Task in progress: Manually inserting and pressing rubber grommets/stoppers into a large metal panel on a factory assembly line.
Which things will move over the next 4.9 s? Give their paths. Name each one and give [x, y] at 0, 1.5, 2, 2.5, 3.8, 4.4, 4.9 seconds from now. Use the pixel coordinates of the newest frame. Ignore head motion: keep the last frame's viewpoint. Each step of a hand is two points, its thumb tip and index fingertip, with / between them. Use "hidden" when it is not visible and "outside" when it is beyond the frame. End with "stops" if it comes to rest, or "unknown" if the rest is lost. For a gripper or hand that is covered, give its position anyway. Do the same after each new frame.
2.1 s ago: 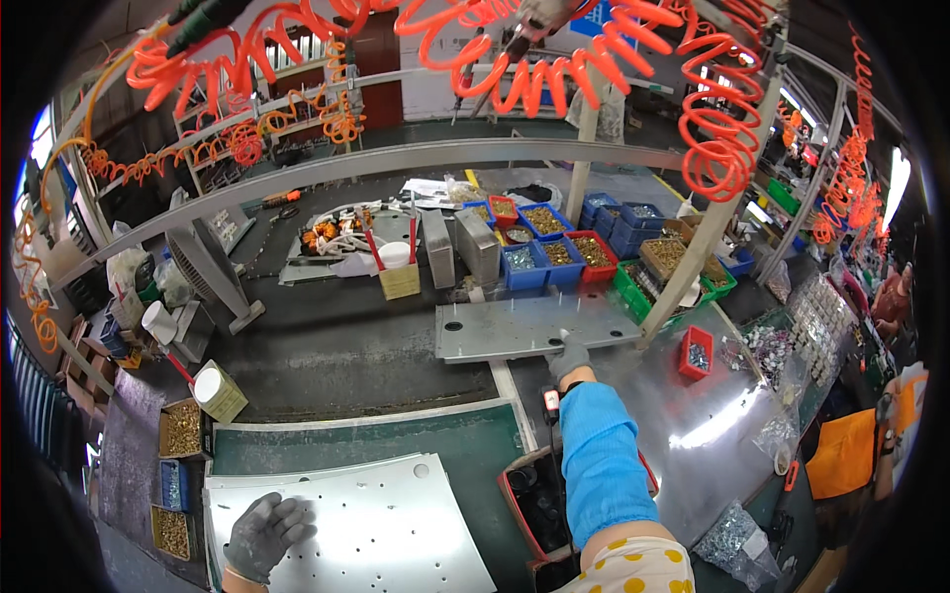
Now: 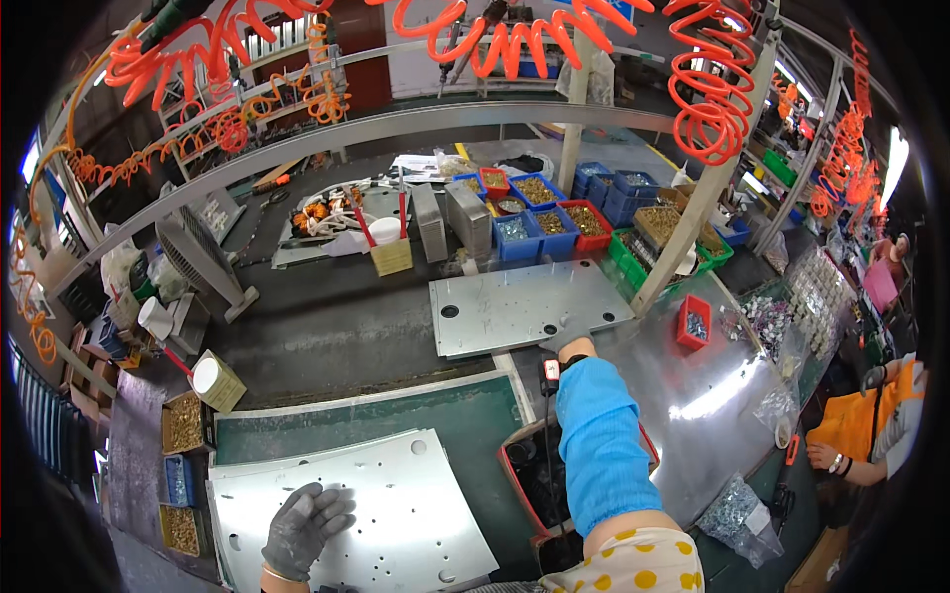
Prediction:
perforated silver metal panel: [361, 519] [336, 529] [356, 547] [392, 526] [370, 527] [366, 530] [358, 530]
left hand: [302, 498]/[320, 489] [231, 544]/[218, 534] [243, 568]/[251, 543] [263, 542]/[270, 538] [302, 527]/[306, 539] stops
right hand: [541, 347]/[557, 322] [472, 552]/[464, 504] [521, 530]/[529, 481] [551, 453]/[563, 421] [302, 519]/[309, 511] [306, 539]/[305, 512] [311, 532]/[310, 512]

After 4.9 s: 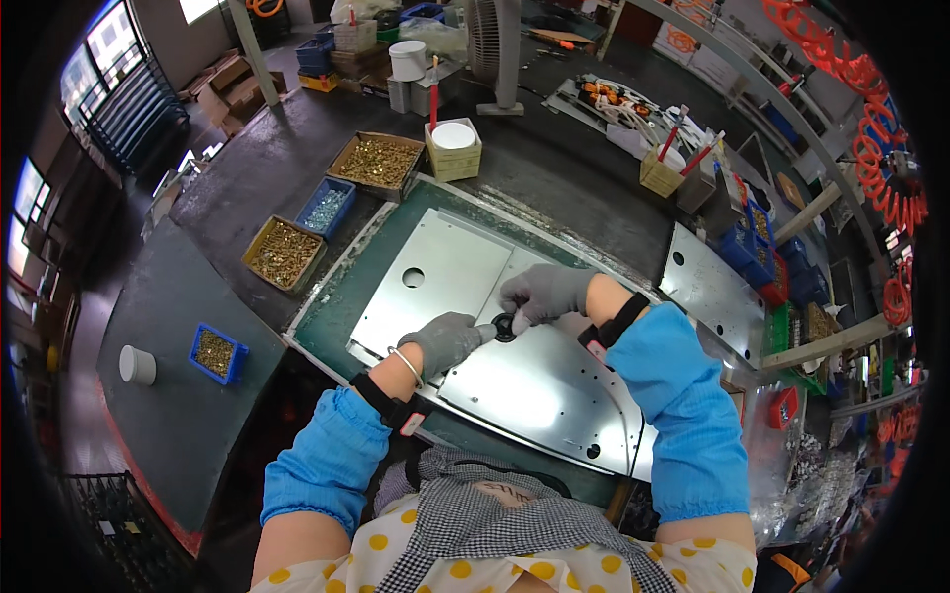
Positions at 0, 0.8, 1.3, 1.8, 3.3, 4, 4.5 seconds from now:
perforated silver metal panel: [572, 363] [587, 378] [600, 379] [598, 377] [592, 374] stops
left hand: [496, 332]/[471, 346] [470, 315]/[470, 324] [477, 334]/[475, 335] [476, 328]/[474, 326] [465, 324]/[465, 318] stops
right hand: [511, 339]/[512, 319] [680, 425]/[687, 427] [630, 489]/[654, 470] [690, 487]/[694, 478] [703, 351]/[705, 354] [692, 362]/[699, 354] [702, 372]/[704, 364]

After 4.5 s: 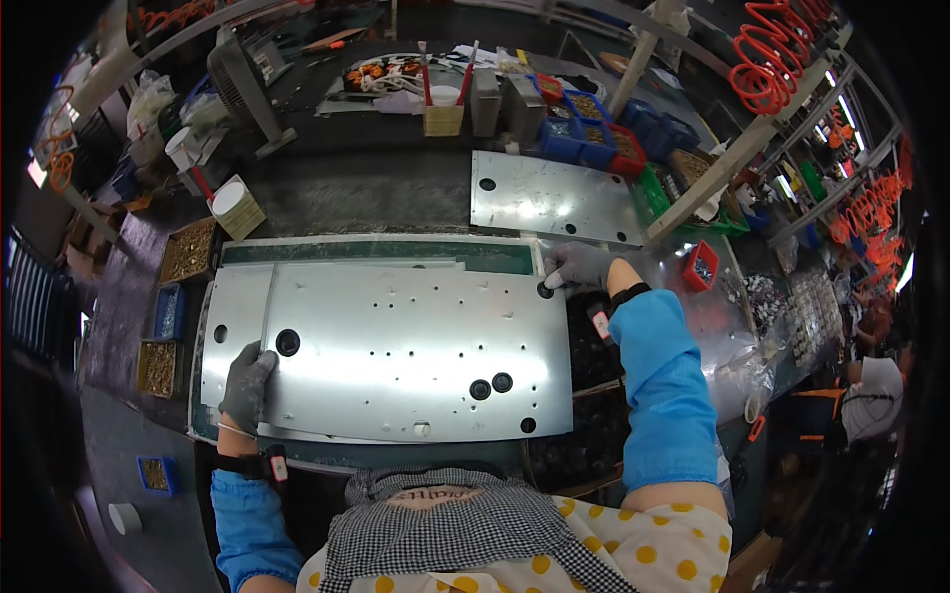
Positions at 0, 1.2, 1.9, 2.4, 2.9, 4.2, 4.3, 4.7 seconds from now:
black rubber grommet: [479, 390] [423, 421] [424, 427] [427, 422] [428, 419] [419, 427] stops
right hand: [549, 285]/[551, 275] [439, 410]/[448, 410] [440, 418]/[445, 414] [426, 425]/[444, 412] [433, 432]/[436, 406] [476, 336]/[454, 350] [496, 349]/[470, 337] [757, 513]/[823, 497]

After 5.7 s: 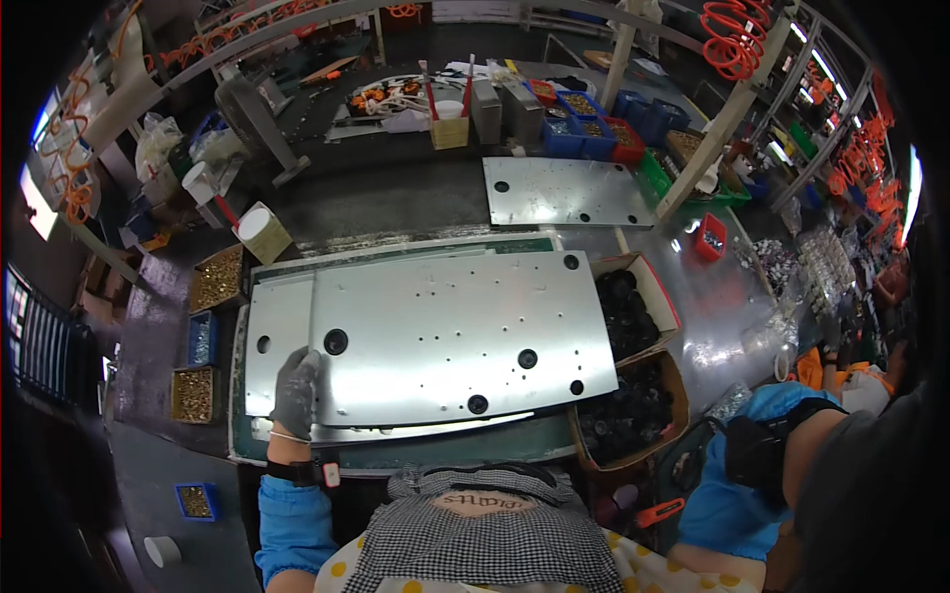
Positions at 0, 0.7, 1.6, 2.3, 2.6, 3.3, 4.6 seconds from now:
black rubber grommet: [478, 403] [478, 403] [486, 404] [594, 216] stops
black rubber grommet: [527, 359] hidden hidden [539, 359] [575, 382] [578, 377] [640, 213]
left hand: [314, 353]/[322, 348] [316, 352]/[321, 348] [315, 353]/[318, 350] [328, 357]/[330, 361] [321, 355]/[329, 357] [325, 354]/[329, 364] [326, 372]/[332, 356]
right hand: [794, 381]/[843, 326] [503, 387]/[508, 364] [480, 399]/[490, 381] [538, 357]/[544, 348] [587, 374]/[590, 371] [569, 398]/[577, 378] [601, 360]/[606, 349]

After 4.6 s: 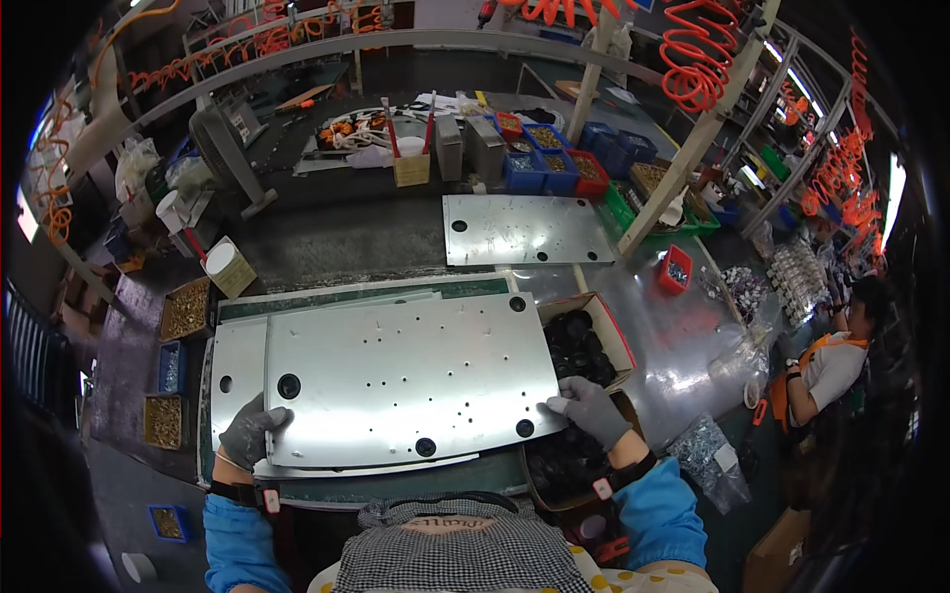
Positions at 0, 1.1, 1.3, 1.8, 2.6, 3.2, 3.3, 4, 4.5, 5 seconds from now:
perforated silver metal panel: [414, 378] [534, 210] [528, 216] [522, 207] [527, 221] stops
perforated silver metal panel: [240, 365] [240, 365] [240, 365] [240, 365] [337, 385] [333, 377] [333, 378] [307, 357] [403, 389] [399, 392]
left hand: [281, 411]/[288, 395] [450, 208]/[455, 213] [451, 231]/[454, 224] [444, 215]/[447, 219] [217, 418]/[213, 411] [223, 417]/[219, 409] [226, 424]/[219, 410] [155, 382]/[157, 347] [246, 378]/[261, 375] [255, 409]/[261, 411]
right hand: [551, 403]/[558, 391] [545, 246]/[541, 242] [535, 246]/[532, 244] [527, 259]/[517, 259] [468, 256]/[472, 256] [439, 296]/[435, 282] [439, 392]/[424, 369] [430, 381]/[424, 374] [477, 334]/[476, 309] [545, 383]/[562, 351]

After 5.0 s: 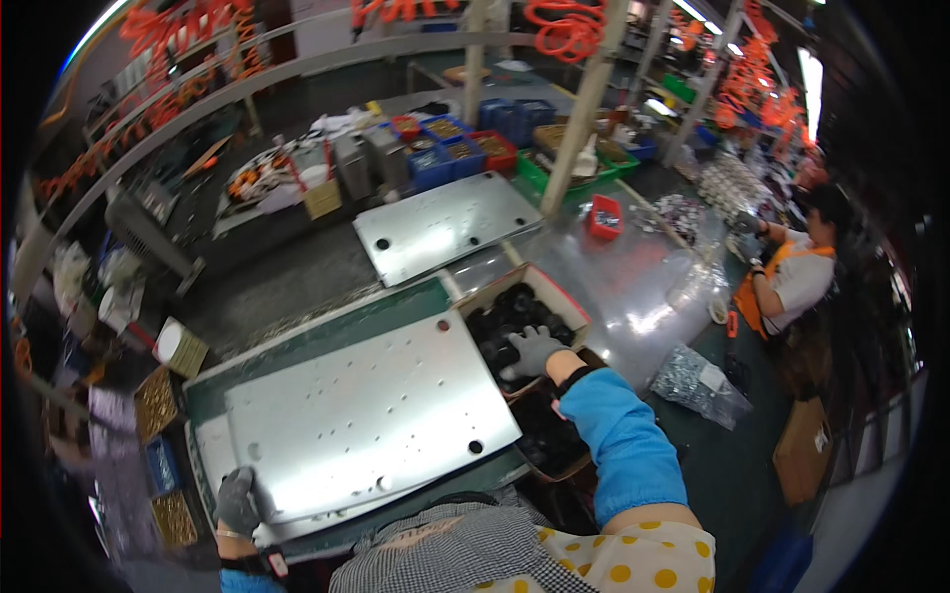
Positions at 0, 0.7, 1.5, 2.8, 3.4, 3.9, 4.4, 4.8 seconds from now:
perforated silver metal panel: [373, 417] [345, 426] [334, 430] [324, 429] [342, 422] [356, 426] [366, 414] [363, 412]
large black rubber grommet: hidden hidden hidden hidden [368, 408] [396, 412] [537, 349] hidden
large black rubber grommet: hidden hidden hidden hidden [400, 409] [411, 429] [478, 395] [473, 397]
left hand: [247, 477]/[253, 477] [255, 474]/[265, 473] [265, 459]/[270, 464] [267, 459]/[275, 473] [264, 468]/[273, 476] [254, 467]/[265, 475] [246, 466]/[254, 464] [243, 465]/[250, 463]
right hand: [508, 364]/[515, 328] [527, 321]/[528, 313] [276, 419]/[280, 413] [270, 443]/[269, 427] [345, 401]/[349, 382] [404, 423]/[399, 409] [534, 349]/[540, 344] [489, 404]/[482, 384]

